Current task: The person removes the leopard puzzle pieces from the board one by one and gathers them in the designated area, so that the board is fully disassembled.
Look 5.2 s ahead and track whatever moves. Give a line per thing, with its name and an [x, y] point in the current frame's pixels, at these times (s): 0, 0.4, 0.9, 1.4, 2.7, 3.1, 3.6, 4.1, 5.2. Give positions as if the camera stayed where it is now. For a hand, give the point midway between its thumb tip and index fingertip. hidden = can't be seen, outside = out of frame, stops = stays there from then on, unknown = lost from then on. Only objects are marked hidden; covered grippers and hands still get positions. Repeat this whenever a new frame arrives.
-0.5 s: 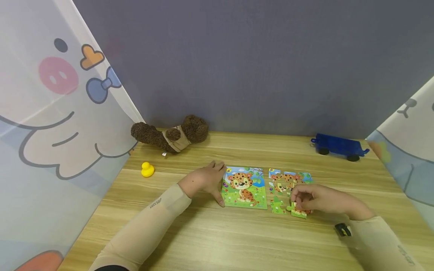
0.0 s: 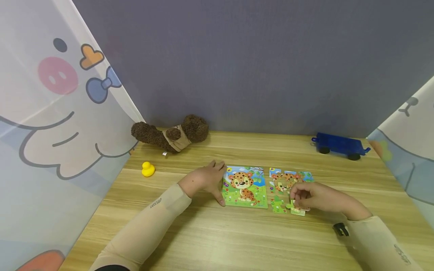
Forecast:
green corner puzzle piece with leopard tail: [260, 200] [260, 200] [260, 200] [260, 200] [260, 196] [259, 196] [258, 194] [258, 193] [261, 192]
right hand: [298, 207] [296, 202] [289, 194] [271, 187] [254, 201] [255, 201] [255, 200] [255, 198] [262, 189]

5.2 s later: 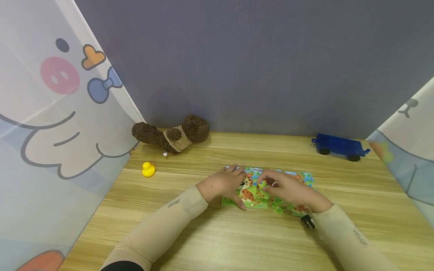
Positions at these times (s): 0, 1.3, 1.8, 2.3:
green corner puzzle piece with leopard tail: [261, 192] [318, 210] stops
right hand: [262, 190] [318, 205] [321, 206] [318, 203]

